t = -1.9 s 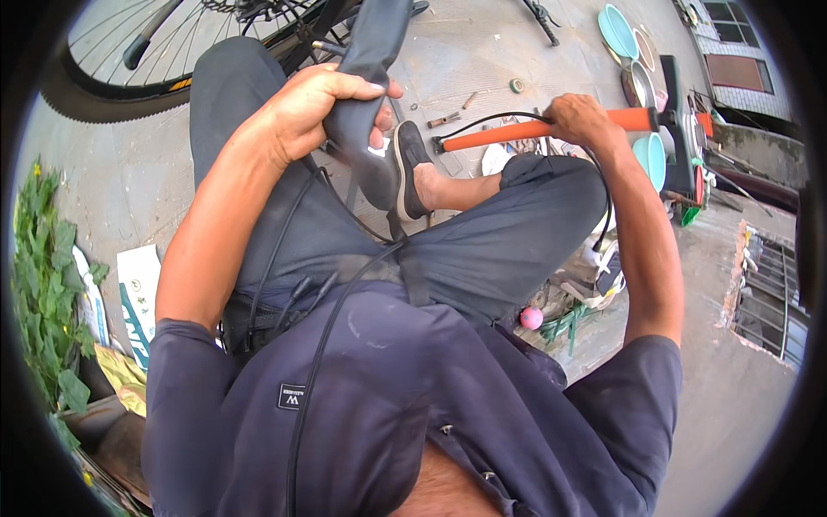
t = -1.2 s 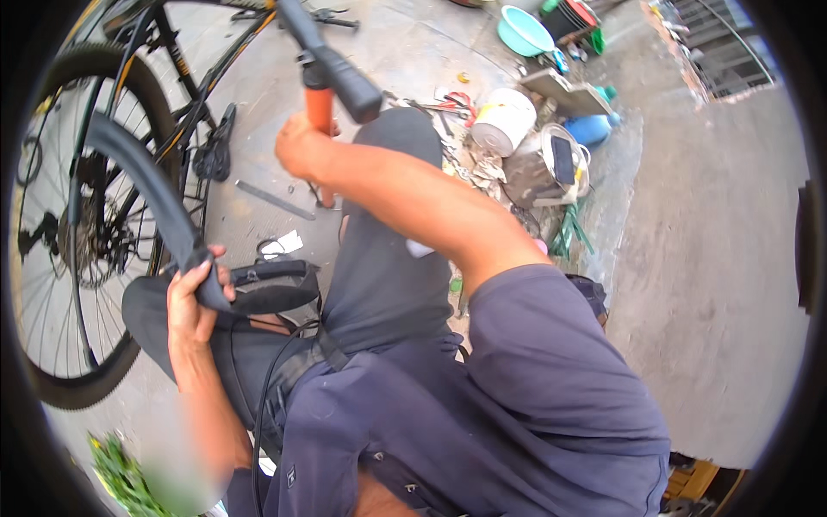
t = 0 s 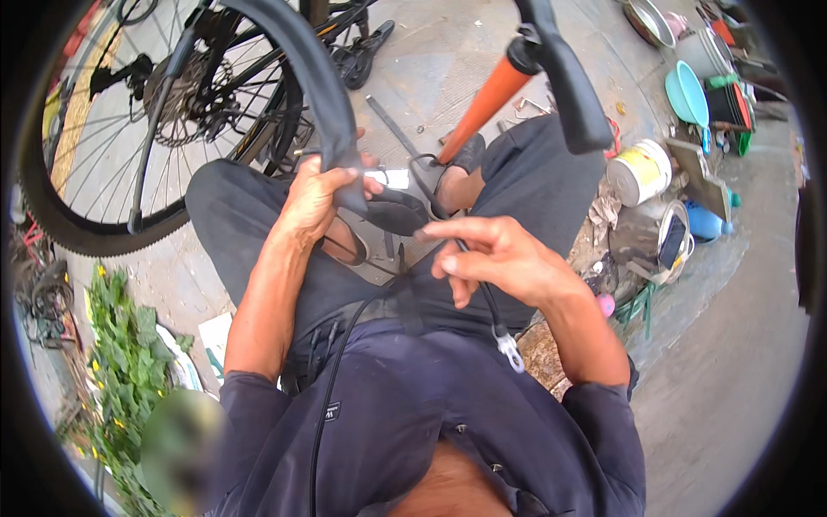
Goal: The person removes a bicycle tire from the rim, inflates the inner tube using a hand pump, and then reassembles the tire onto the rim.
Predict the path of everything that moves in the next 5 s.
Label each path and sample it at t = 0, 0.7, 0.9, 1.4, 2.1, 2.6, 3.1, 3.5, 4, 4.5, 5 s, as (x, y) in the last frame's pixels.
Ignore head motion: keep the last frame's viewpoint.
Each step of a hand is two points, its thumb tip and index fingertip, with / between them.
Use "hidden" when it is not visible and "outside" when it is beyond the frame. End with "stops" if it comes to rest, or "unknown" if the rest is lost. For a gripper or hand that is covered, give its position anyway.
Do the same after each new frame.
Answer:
black rubber inner tube: (329, 110) (320, 105) (323, 96) (323, 87) (331, 93) (327, 114) (316, 113) (319, 112) (319, 109) (326, 108) (325, 113)
orange floor pump with hose: (488, 101) (452, 92) (485, 79) (482, 81) (487, 99) (487, 97) (478, 96) (476, 95) (474, 96) (485, 93) (485, 93)
left hand: (357, 172)/(361, 135) (306, 157)/(353, 137) (316, 164)/(354, 142) (358, 135)/(352, 125) (359, 146)/(342, 141) (343, 132)/(348, 136) (334, 123)/(345, 137) (338, 124)/(342, 139) (340, 131)/(339, 144) (352, 131)/(356, 138) (352, 139)/(354, 144)
right hand: (445, 265)/(424, 231) (428, 131)/(424, 88) (420, 97)/(429, 84) (367, 83)/(372, 78) (382, 145)/(380, 130) (391, 126)/(388, 130) (389, 120)/(394, 139) (390, 125)/(390, 144) (384, 131)/(387, 145) (418, 74)/(377, 121) (413, 85)/(383, 143)

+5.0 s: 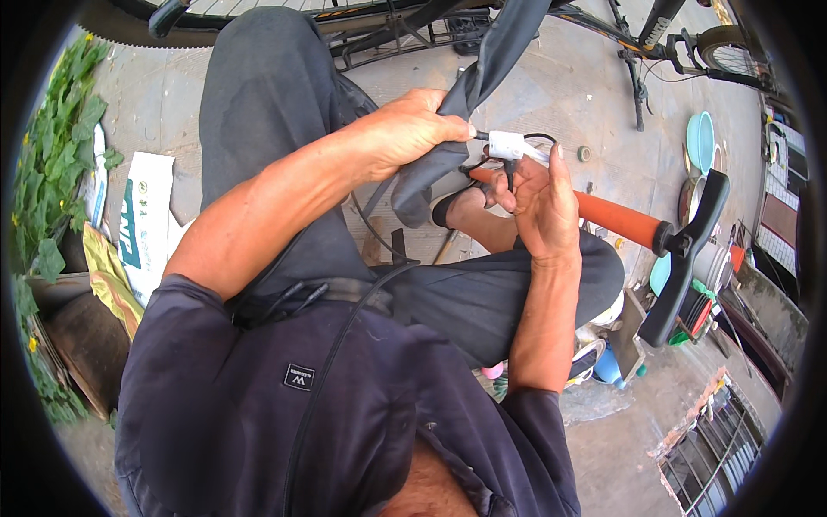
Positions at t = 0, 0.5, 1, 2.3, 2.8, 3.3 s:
black rubber inner tube: (476, 81) (477, 84) (483, 75) (472, 82) (456, 94) (462, 106)
orange floor pump with hose: (605, 213) (605, 212) (604, 214) (659, 229) (598, 219) (631, 227)
left hand: (480, 130)/(468, 130) (483, 129)/(471, 128) (485, 114)/(478, 127) (397, 62)/(441, 111) (398, 54)/(439, 100) (416, 57)/(456, 106)
right hand: (563, 144)/(490, 153) (541, 180)/(502, 179) (514, 168)/(496, 153) (782, 322)/(786, 306) (684, 279)/(693, 264) (747, 312)/(751, 301)

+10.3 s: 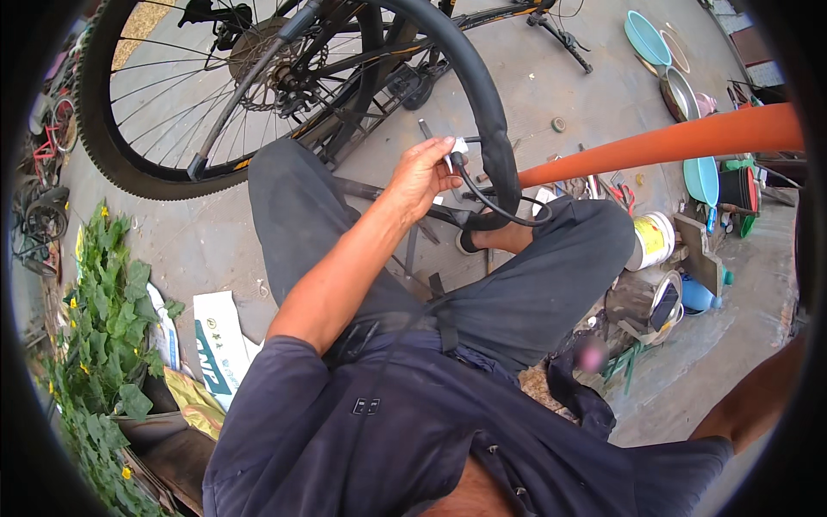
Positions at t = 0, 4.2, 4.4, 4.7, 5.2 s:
black rubber inner tube: (488, 114) (496, 124) stops
orange floor pump with hose: hidden hidden (611, 119) (540, 141) (621, 121)
left hand: (447, 137)/(456, 146) (456, 132)/(457, 132) (449, 142)/(449, 138) (445, 129)/(457, 130) (423, 134)/(453, 125)

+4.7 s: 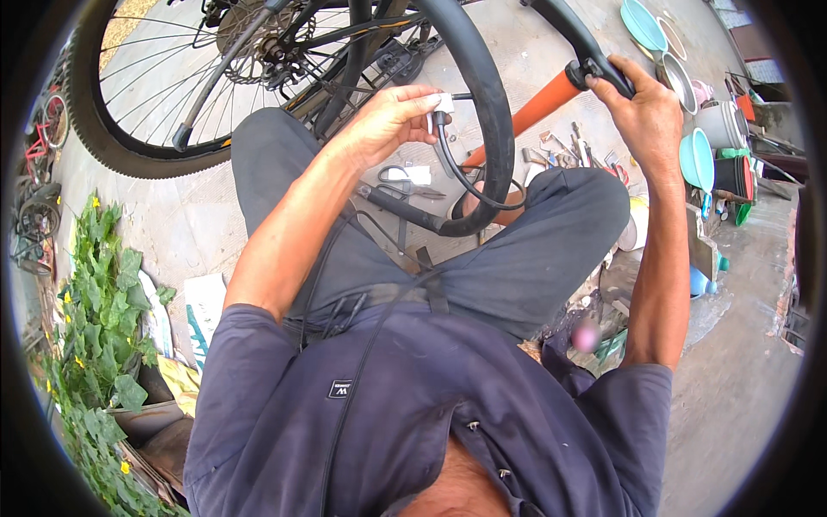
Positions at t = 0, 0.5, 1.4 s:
orange floor pump with hose: (532, 110) (616, 93) (603, 113)
left hand: (435, 97)/(448, 100) (413, 102)/(444, 94) (410, 100)/(436, 86)
right hand: (596, 79)/(611, 60) (724, 70)/(731, 57) (676, 91)/(685, 69)

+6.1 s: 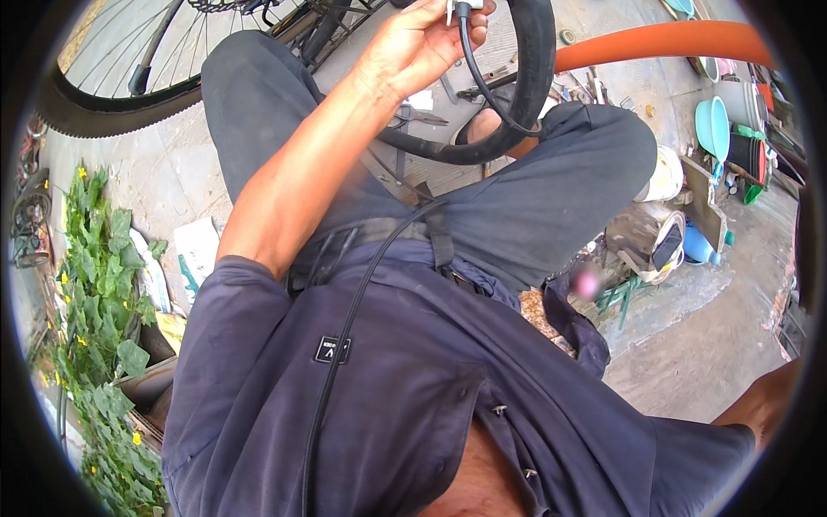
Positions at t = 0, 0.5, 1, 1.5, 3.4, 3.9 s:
black rubber inner tube: (535, 52) (532, 55) (530, 48) (527, 57) (500, 8) (503, 3)
orange floor pump with hose: hidden (576, 39) (579, 35) (581, 31) (661, 40) (568, 44)
left hand: outside outside outside (423, 1)/outside (452, 46)/(440, 50) (445, 32)/(429, 39)

